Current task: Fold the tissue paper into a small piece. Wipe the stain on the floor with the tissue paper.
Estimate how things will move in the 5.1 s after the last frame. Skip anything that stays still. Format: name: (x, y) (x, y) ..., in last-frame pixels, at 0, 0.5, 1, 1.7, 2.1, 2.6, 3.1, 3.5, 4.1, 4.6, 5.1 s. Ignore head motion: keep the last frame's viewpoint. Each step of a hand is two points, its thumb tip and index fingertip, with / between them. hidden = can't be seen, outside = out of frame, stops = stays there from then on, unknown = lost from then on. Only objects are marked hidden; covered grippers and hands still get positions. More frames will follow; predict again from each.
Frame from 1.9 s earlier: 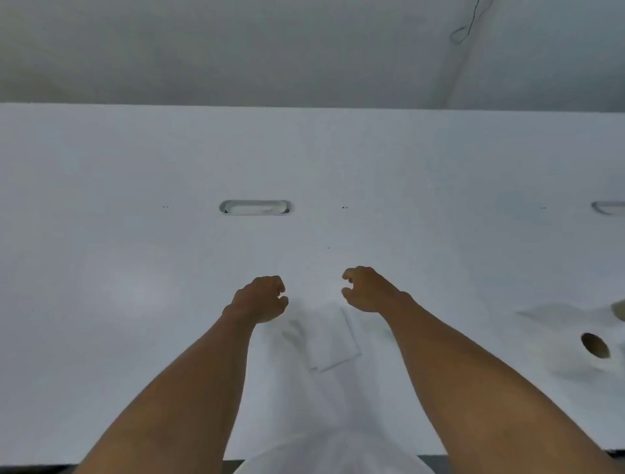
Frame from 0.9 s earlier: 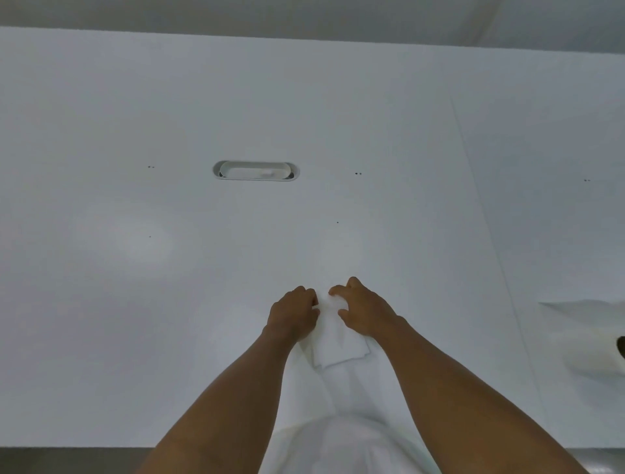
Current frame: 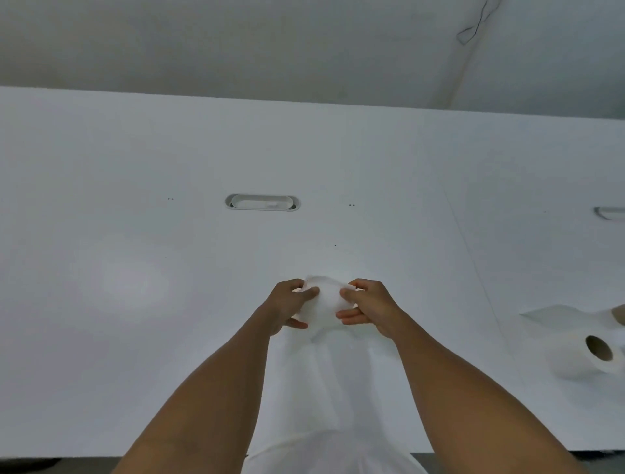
white tissue paper: (325, 304) (337, 276) (337, 284) (337, 280) (330, 285) (308, 294) (234, 390) outside outside outside outside
left hand: (317, 288)/(317, 291) (329, 269)/(312, 262) (333, 272)/(329, 269) (326, 277)/(327, 259) (317, 284)/(320, 274) (302, 299)/(298, 279) (230, 400)/(211, 379) outside outside outside outside
right hand: (342, 293)/(340, 295) (349, 274)/(360, 280) (349, 272)/(351, 273) (347, 281)/(349, 263) (342, 286)/(340, 275) (319, 301)/(318, 285) (254, 377)/(238, 353) outside outside outside outside

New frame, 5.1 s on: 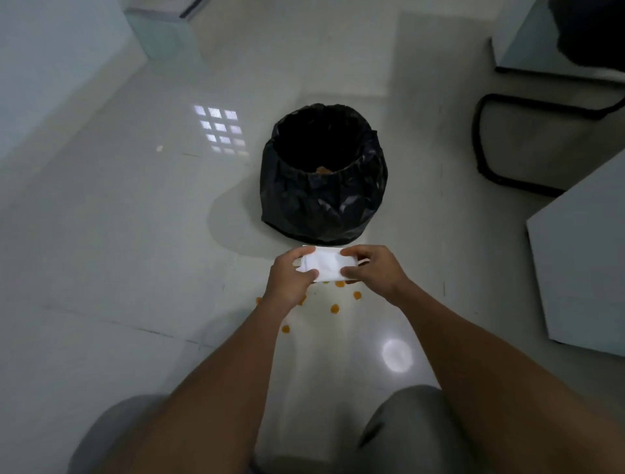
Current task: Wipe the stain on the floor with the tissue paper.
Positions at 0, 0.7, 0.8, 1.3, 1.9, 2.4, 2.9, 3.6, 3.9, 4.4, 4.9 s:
white tissue paper: (327, 264) (349, 288) (349, 289) (346, 294) (346, 296) (342, 296) (343, 296) (343, 296) (345, 298) (363, 294) (353, 279)
left hand: (316, 271)/(314, 248) (337, 294)/(337, 274) (336, 294)/(337, 275) (334, 299)/(334, 281) (339, 305)/(341, 285) (327, 301)/(326, 279) (279, 314)/(260, 287) (272, 327)/(248, 292) stops
right hand: (342, 271)/(343, 256) (360, 296)/(361, 282) (361, 297)/(362, 284) (358, 298)/(361, 285) (348, 309)/(353, 287) (341, 315)/(347, 289) (330, 317)/(340, 288) (325, 318)/(338, 285) (325, 321)/(342, 287) (342, 310)/(363, 282) (332, 288)/(350, 265)

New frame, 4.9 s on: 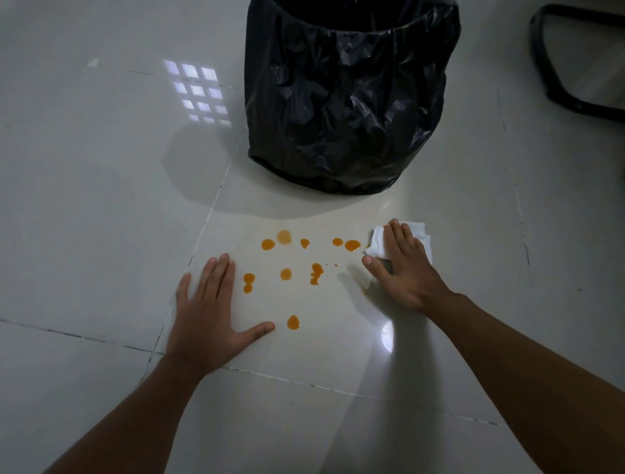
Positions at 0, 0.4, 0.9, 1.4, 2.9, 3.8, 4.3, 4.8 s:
white tissue paper: (398, 242) (388, 246) (380, 292) (384, 297) (382, 296) (379, 285) (371, 264) (363, 248)
right hand: (367, 257)/(388, 223) (354, 265)/(369, 228) (349, 332)/(355, 280) (361, 338)/(368, 284) (354, 333)/(382, 282) (348, 319)/(384, 272) (341, 298)/(370, 248) (339, 273)/(360, 235)

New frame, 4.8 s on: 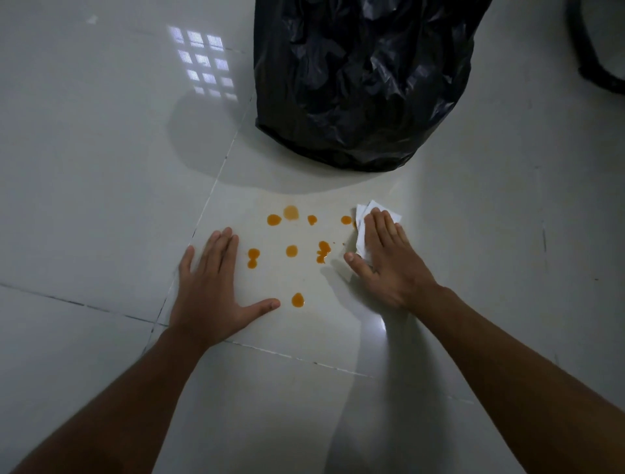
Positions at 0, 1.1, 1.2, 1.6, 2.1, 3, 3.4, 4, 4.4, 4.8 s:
white tissue paper: (374, 227) (347, 236) (348, 237) (342, 246) (330, 255) (315, 281) (311, 289) (303, 310) stops
left hand: (277, 300)/(233, 239) (278, 305)/(233, 239) (278, 306)/(233, 239) (278, 318)/(233, 239) (277, 321)/(232, 238) (273, 322)/(227, 245) stops
right hand: (348, 252)/(371, 213) (319, 262)/(340, 210) (321, 266)/(338, 211) (318, 280)/(332, 220) (305, 296)/(321, 230) (288, 329)/(303, 255) (286, 339)/(298, 263) (279, 364)/(283, 285) (314, 350)/(306, 297) (308, 378)/(297, 304)

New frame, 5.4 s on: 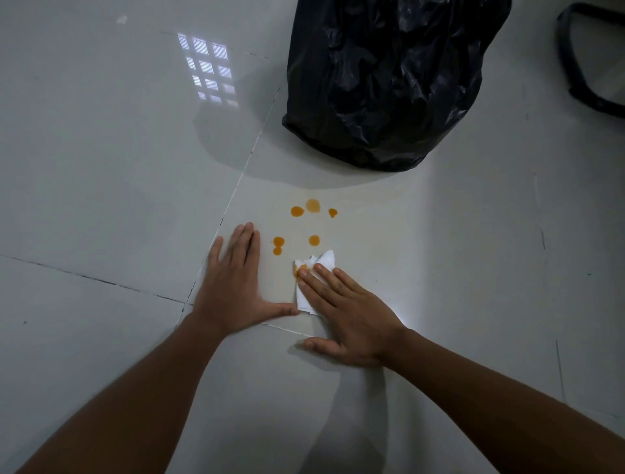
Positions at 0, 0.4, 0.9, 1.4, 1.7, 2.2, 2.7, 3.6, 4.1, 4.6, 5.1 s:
white tissue paper: (314, 281) (311, 257) (321, 239) (337, 231) (338, 223) (309, 208) (286, 218) (294, 263) (328, 275) (352, 260) (352, 274)
left hand: (299, 306)/(255, 237) (298, 303)/(254, 237) (299, 303)/(255, 235) (298, 302)/(254, 235) (299, 297)/(249, 233) (297, 288)/(248, 231) (295, 288)/(249, 231) (296, 299)/(252, 237) (297, 301)/(252, 238) (299, 301)/(252, 239) (291, 307)/(248, 233)
right hand: (303, 338)/(302, 276) (290, 306)/(301, 249) (297, 275)/(312, 223) (317, 262)/(344, 216) (316, 247)/(339, 205) (302, 218)/(312, 185) (273, 239)/(277, 202) (289, 292)/(280, 255) (326, 306)/(319, 267) (338, 304)/(343, 261) (361, 308)/(349, 274)

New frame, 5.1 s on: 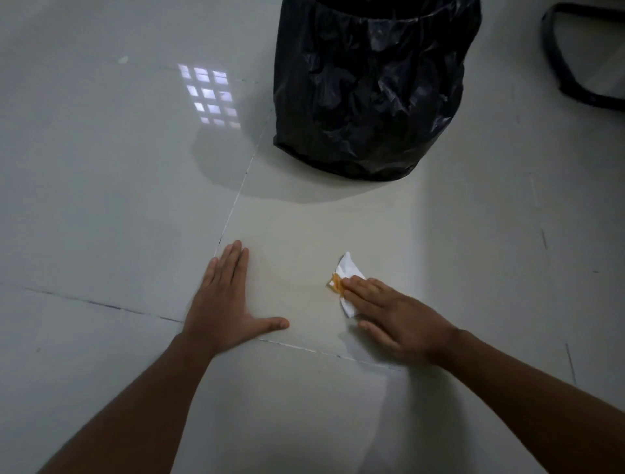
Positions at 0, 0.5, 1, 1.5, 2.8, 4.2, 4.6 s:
white tissue paper: (348, 284) (342, 281) (341, 280) (316, 283) (336, 206) (321, 206) (312, 255)
right hand: (358, 318)/(345, 284) (325, 336)/(331, 288) (357, 328)/(336, 297) (334, 320)/(313, 288) (320, 237)/(332, 205) (298, 239)/(317, 200) (304, 296)/(307, 251)

